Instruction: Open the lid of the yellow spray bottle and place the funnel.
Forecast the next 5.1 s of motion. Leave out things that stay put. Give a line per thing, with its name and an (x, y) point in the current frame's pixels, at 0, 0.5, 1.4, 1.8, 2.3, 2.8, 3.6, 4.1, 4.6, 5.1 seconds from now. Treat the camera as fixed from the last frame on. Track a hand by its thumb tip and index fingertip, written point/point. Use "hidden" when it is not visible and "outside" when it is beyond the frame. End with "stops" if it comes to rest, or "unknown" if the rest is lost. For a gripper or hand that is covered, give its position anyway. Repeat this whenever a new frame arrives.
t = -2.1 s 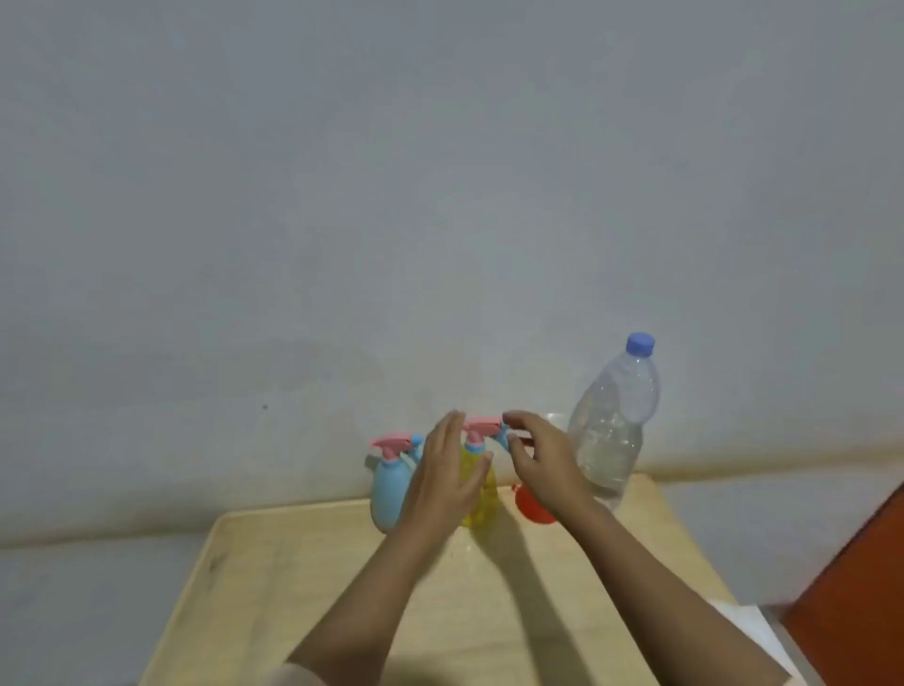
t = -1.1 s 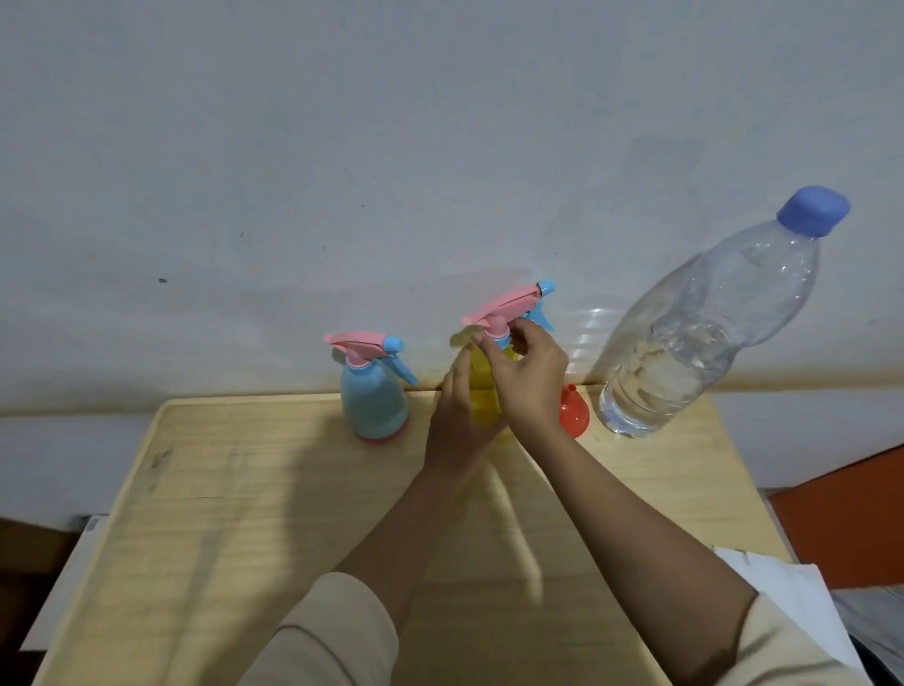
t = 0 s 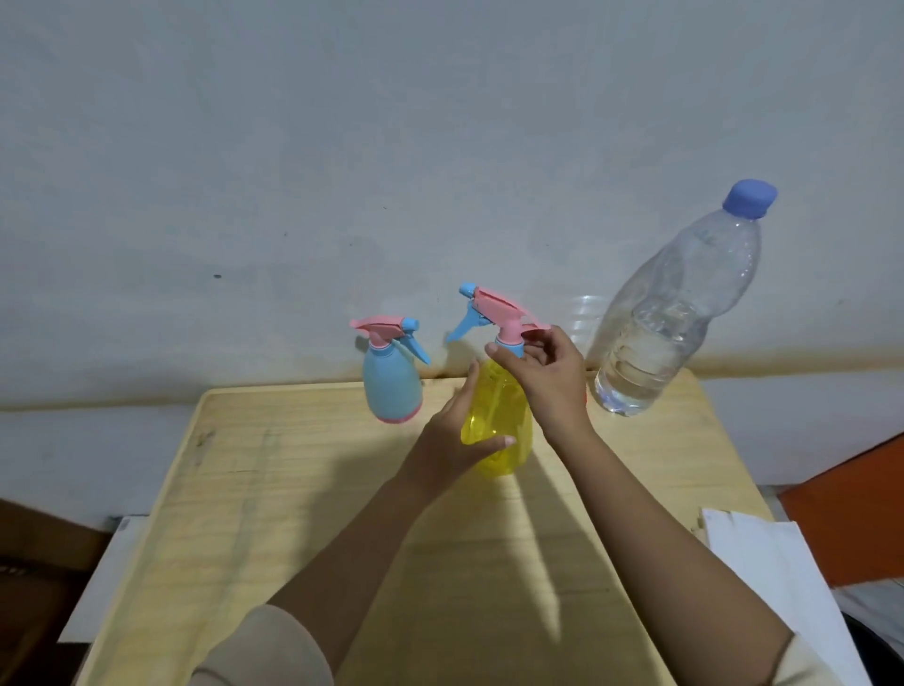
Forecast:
yellow spray bottle: (499, 414) (493, 426) (430, 430) (425, 438) (424, 442) (424, 441) (423, 443) (420, 454) stops
pink and blue spray nozzle with tube: (501, 314) (525, 312) (530, 349) (489, 435) stops
red funnel: (561, 395) (561, 395) (561, 395) (561, 395) (546, 388) (538, 380) (504, 400) (411, 375) (418, 387) (406, 400)
left hand: (520, 436)/(479, 357) (509, 444)/(474, 363) (453, 455)/(416, 399) (448, 461)/(406, 400) (442, 464)/(399, 401) (441, 464)/(400, 402) (439, 468)/(402, 398) (432, 482)/(397, 407) (432, 481)/(399, 408) (430, 487)/(398, 423)
right hand: (492, 346)/(513, 332) (510, 349)/(507, 333) (507, 376)/(512, 385) (479, 462)/(494, 459) (537, 399)/(553, 369) (519, 389)/(547, 360) (492, 415)/(526, 363) (394, 418)/(441, 359) (403, 434)/(444, 371) (387, 446)/(430, 374)

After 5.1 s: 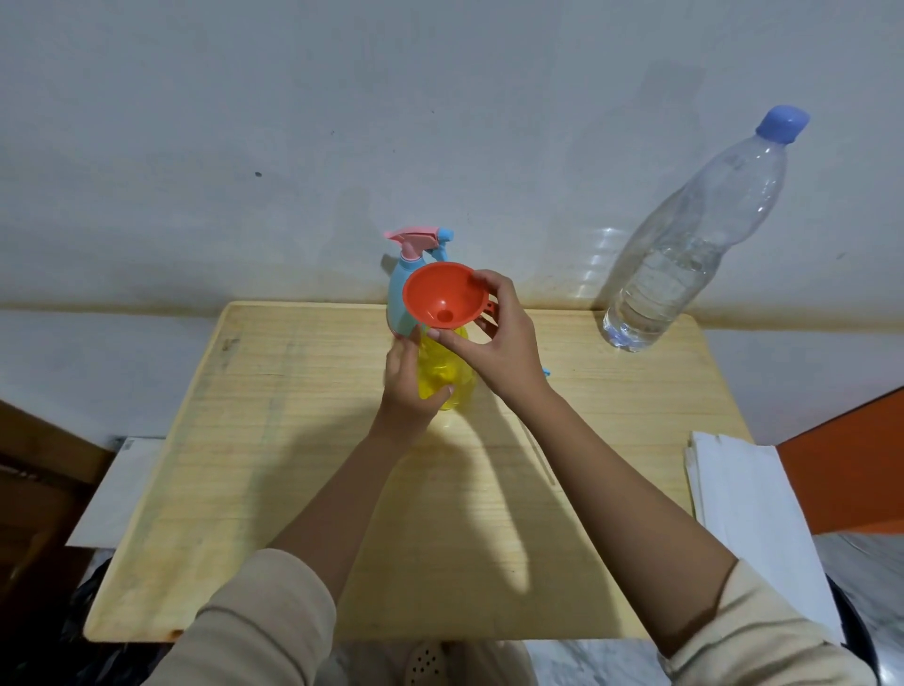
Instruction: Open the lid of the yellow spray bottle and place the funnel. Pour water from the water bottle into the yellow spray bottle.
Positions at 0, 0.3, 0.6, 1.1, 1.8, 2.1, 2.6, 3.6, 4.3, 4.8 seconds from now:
clear plastic water bottle: (699, 239) (699, 239) (699, 239) (706, 234) (720, 359) (725, 379) (725, 388) (712, 405) (716, 391) (716, 386)
blue bottle cap: (783, 123) (783, 123) (783, 123) (786, 119) (844, 252) (859, 274) outside (885, 271) outside (546, 448)
left hand: (453, 388)/(424, 333) (454, 405)/(417, 378) (599, 355)/(574, 326) (756, 209)/(709, 157) (789, 356)/(736, 275) (801, 386)/(752, 291) (868, 279)/(900, 261) outside/(813, 255) outside/(890, 202) (547, 450)/(536, 427)
right hand: (426, 334)/(468, 274) (475, 350)/(507, 294) (632, 334)/(656, 315) (667, 257)/(701, 241) (661, 378)/(719, 351) (676, 394)/(738, 359) (690, 381)/(795, 317) (684, 386)/(780, 319) (683, 385)/(785, 320) (686, 384)/(796, 323)

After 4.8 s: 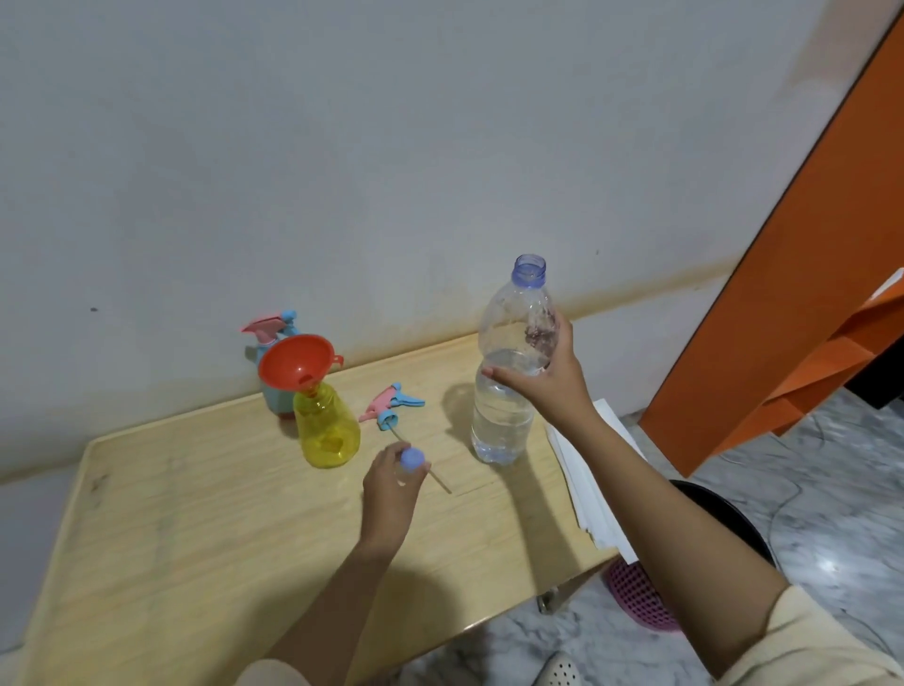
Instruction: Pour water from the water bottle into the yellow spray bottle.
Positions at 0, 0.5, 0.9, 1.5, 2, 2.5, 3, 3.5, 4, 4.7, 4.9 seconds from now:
clear plastic water bottle: (511, 365) (511, 362) (516, 356) (456, 374) (467, 373) (470, 365) (470, 357) (470, 359) (463, 375) (498, 330) (498, 334)
blue bottle cap: (412, 458) (410, 490) hidden hidden hidden hidden hidden hidden hidden hidden hidden
left hand: (428, 464)/(414, 448) (433, 471)/(409, 457) (563, 354)/(494, 282) (433, 328)/(358, 319) (408, 339)/(357, 345) (394, 342)/(354, 356) (391, 339)/(352, 355) (397, 326)/(351, 354) (407, 324)/(345, 331) (534, 311)/(470, 245) (535, 318)/(476, 251)
right hand: (485, 370)/(540, 306) (492, 387)/(543, 316) (488, 418)/(523, 348) (462, 421)/(457, 335) (487, 407)/(453, 327) (486, 394)/(448, 318) (486, 385)/(447, 310) (486, 387)/(447, 310) (478, 408)/(454, 324) (478, 385)/(500, 316) (475, 388)/(500, 324)

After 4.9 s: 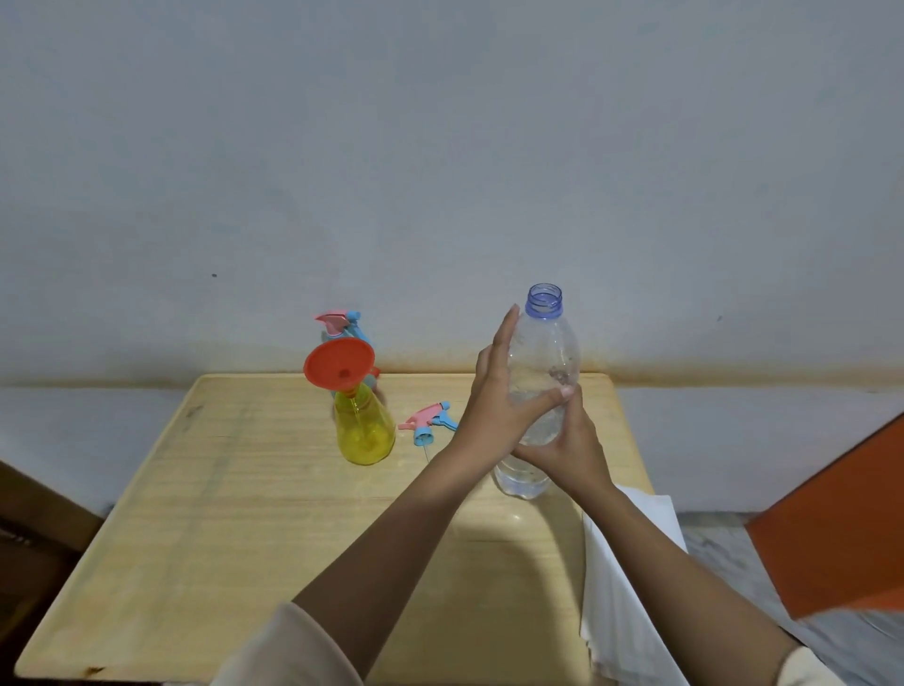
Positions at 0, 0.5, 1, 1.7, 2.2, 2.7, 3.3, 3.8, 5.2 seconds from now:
left hand: (573, 390)/(521, 302) (570, 394)/(533, 315) (513, 397)/(498, 348) (363, 416)/(356, 381) stops
right hand: (498, 441)/(550, 379) (504, 445)/(553, 379) (516, 452)/(573, 424) (298, 391)/(366, 328) (311, 385)/(362, 331) (313, 379)/(364, 326) stops

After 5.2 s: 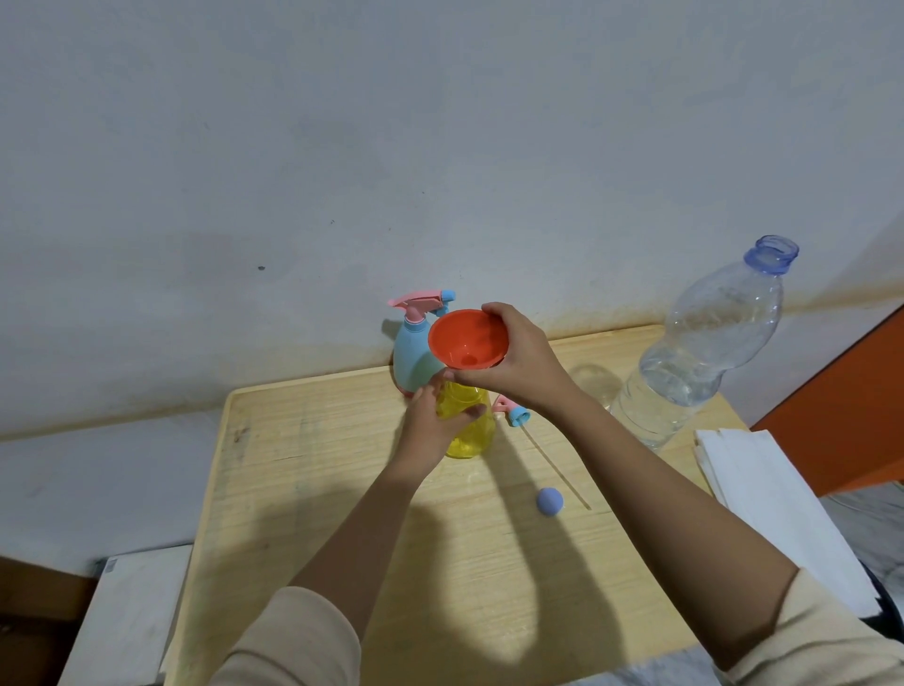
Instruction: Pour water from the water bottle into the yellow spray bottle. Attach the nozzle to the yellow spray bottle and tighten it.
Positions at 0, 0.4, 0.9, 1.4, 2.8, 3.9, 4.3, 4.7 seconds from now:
yellow spray bottle: (465, 419) (464, 420) (461, 424) (439, 436) (444, 436) (444, 434) (445, 431) (460, 403)
pink and blue spray nozzle with tube: (508, 409) (508, 409) (508, 409) (508, 409) (542, 284) (436, 369) (450, 346) (478, 294)
red funnel: (469, 341) (466, 342) (469, 340) (511, 436) (508, 471) stops
left hand: (490, 401)/(462, 368) (491, 403)/(463, 372) (484, 415)/(458, 382) (459, 433)/(432, 392) (462, 431)/(435, 391) (476, 454)/(422, 395) (470, 450)/(426, 386) (491, 422)/(436, 341)
right hand: (445, 372)/(478, 304) (443, 374)/(473, 307) (453, 375)/(473, 312) (495, 463)/(525, 412) (522, 298)/(525, 316) (444, 400)/(434, 377) (452, 386)/(447, 363) (480, 328)/(464, 309)

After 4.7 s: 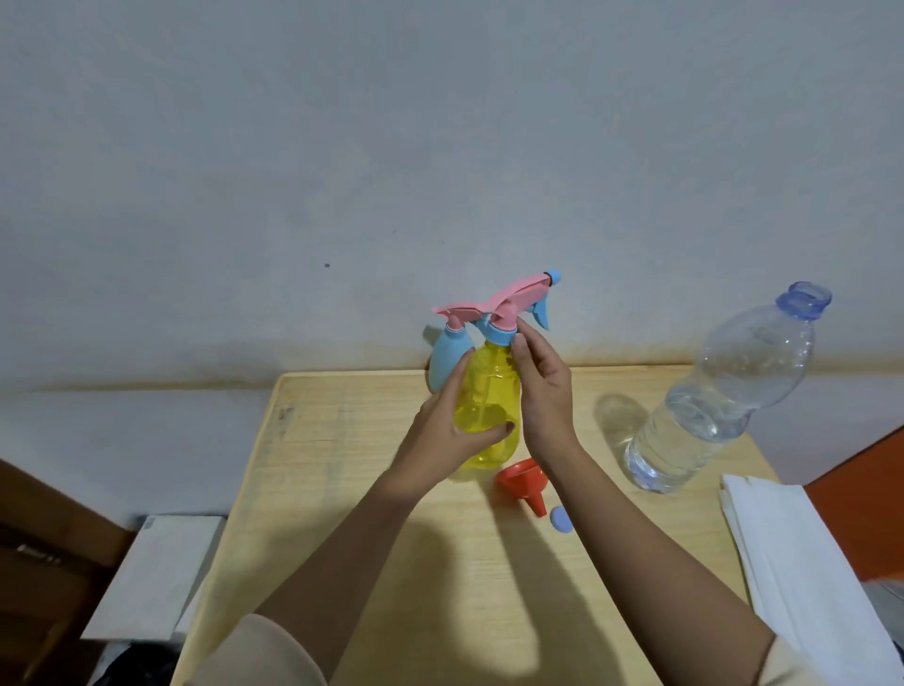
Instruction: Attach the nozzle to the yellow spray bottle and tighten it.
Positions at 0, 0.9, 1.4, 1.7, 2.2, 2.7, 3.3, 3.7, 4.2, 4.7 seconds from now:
yellow spray bottle: (487, 405) (504, 386) (504, 379) (501, 379) (509, 377) (514, 367) (510, 350) (509, 354) (518, 366) (523, 364)
pink and blue spray nozzle with tube: (516, 300) (535, 285) (526, 254) (538, 250) (569, 251) (558, 235) (546, 215) (560, 225) (576, 241) (570, 241)
left hand: (514, 426)/(473, 346) (527, 403)/(496, 315) (532, 398)/(491, 310) (534, 399)/(494, 309) (542, 401)/(500, 305) (549, 394)/(501, 298) (547, 371)/(498, 282) (543, 375)/(490, 282) (555, 395)/(510, 292) (558, 388)/(499, 297)
right hand: (514, 337)/(502, 319) (513, 308)/(522, 281) (504, 298)/(541, 283) (512, 290)/(534, 276) (530, 293)/(542, 272) (537, 281)/(542, 261) (527, 270)/(546, 241) (523, 270)/(535, 249) (543, 284)/(548, 264) (546, 285)/(550, 260)

